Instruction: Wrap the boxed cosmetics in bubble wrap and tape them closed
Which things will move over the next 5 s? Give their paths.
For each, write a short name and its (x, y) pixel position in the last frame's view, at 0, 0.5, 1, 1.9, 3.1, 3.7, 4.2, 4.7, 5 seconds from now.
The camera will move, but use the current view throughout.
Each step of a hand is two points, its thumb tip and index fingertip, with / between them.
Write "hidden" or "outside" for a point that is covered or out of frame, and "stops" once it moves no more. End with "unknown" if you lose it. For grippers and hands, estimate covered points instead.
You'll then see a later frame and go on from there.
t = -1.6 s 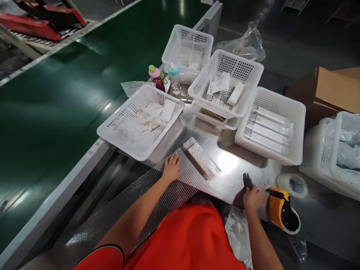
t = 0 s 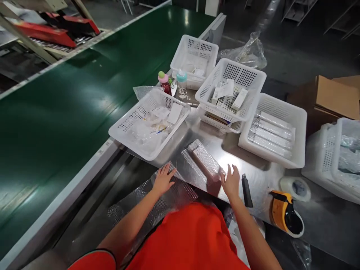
long white cosmetics box: (205, 160) (204, 158) (201, 157) (199, 167) (201, 166) (200, 168) (242, 173) (324, 119) (293, 110)
cut piece of bubble wrap: (200, 164) (201, 161) (201, 157) (200, 167) (201, 166) (200, 168) (243, 175) (325, 119) (293, 110)
yellow tape dispenser: (285, 214) hidden hidden (241, 193) (203, 189) (250, 215) (277, 215) stops
right hand: (222, 172)/(227, 164) (210, 166)/(208, 158) (199, 172)/(197, 161) (255, 207)/(250, 207) (205, 187)/(204, 195) (258, 214)/(255, 224) (279, 193)/(280, 190) (320, 136)/(334, 126) (296, 113)/(292, 106)

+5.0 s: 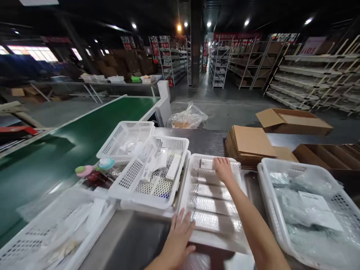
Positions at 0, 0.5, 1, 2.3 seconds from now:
long white cosmetics box: (214, 164) (207, 167) (212, 170) (212, 170)
cut piece of bubble wrap: (214, 164) (207, 167) (212, 170) (212, 170)
left hand: (193, 251)/(197, 222) (190, 251)/(197, 224) (187, 244)/(195, 226) (190, 238)/(192, 220)
right hand: (218, 167)/(212, 159) (207, 169)/(208, 165) (238, 186)/(237, 186) (205, 213)/(206, 197)

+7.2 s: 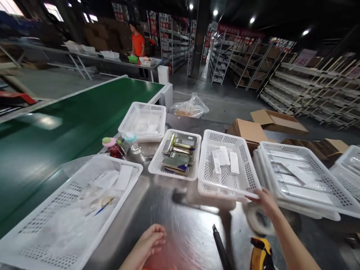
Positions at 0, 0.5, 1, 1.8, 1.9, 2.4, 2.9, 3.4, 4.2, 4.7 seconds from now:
barcoded paper order slip: (223, 156) (223, 156) (221, 166) (177, 227) (174, 230) (179, 232) (173, 251) (177, 247) hidden hidden
slim white cosmetics box: (217, 163) (217, 163) (217, 163) (217, 163) (217, 163) (217, 163) (217, 163) (217, 163) (215, 166) (221, 191)
left hand: (164, 233)/(162, 234) (170, 236)/(164, 241) unknown
right hand: (251, 190)/(251, 189) (230, 174)/(231, 173) (228, 173)/(226, 178) (191, 239)/(189, 251) (190, 238)/(187, 241) (199, 221)/(198, 213) (199, 218)/(195, 215) (197, 206)/(195, 214) (216, 176)/(219, 172) (231, 203)/(234, 194)

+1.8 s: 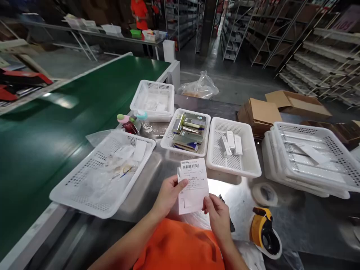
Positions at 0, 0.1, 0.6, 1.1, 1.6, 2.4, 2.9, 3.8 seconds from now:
barcoded paper order slip: (193, 185) (190, 187) (195, 188) (191, 200) (194, 198) hidden hidden (174, 196)
slim white cosmetics box: (226, 146) (226, 146) (226, 146) (226, 146) (226, 146) (225, 145) (232, 163) (223, 181)
left hand: (190, 178)/(190, 181) (187, 178)/(187, 184) (190, 193)/(183, 169) (190, 189)/(191, 186) (191, 191)/(193, 186) unknown
right hand: (205, 194)/(203, 204) (205, 194)/(201, 197) (215, 179)/(212, 174) (214, 177)/(209, 176) (212, 168)/(209, 176) (226, 154)/(229, 151) (243, 172)/(246, 164) (243, 197)/(246, 183)

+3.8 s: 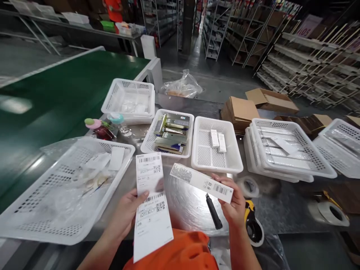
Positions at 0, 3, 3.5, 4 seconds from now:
barcoded paper order slip: (151, 205) hidden hidden (153, 196)
slim white cosmetics box: (202, 183) (213, 138) (212, 140) (209, 136)
slim white cosmetics box: (222, 143) (223, 141) (220, 140) (217, 134)
right hand: (220, 197)/(222, 184) (211, 143)/(218, 140) (209, 145)/(220, 138) (212, 143)/(217, 133)

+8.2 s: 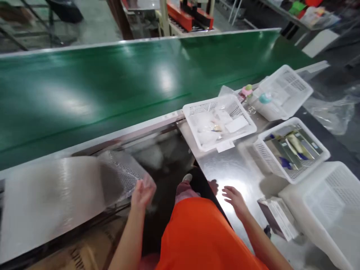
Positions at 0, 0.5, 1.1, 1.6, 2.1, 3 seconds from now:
long bubble wrap sheet: (123, 176) (159, 179) (215, 182) (202, 179) stops
slim white cosmetics box: (274, 218) (274, 218) (274, 218) (274, 218) (275, 222) (246, 188)

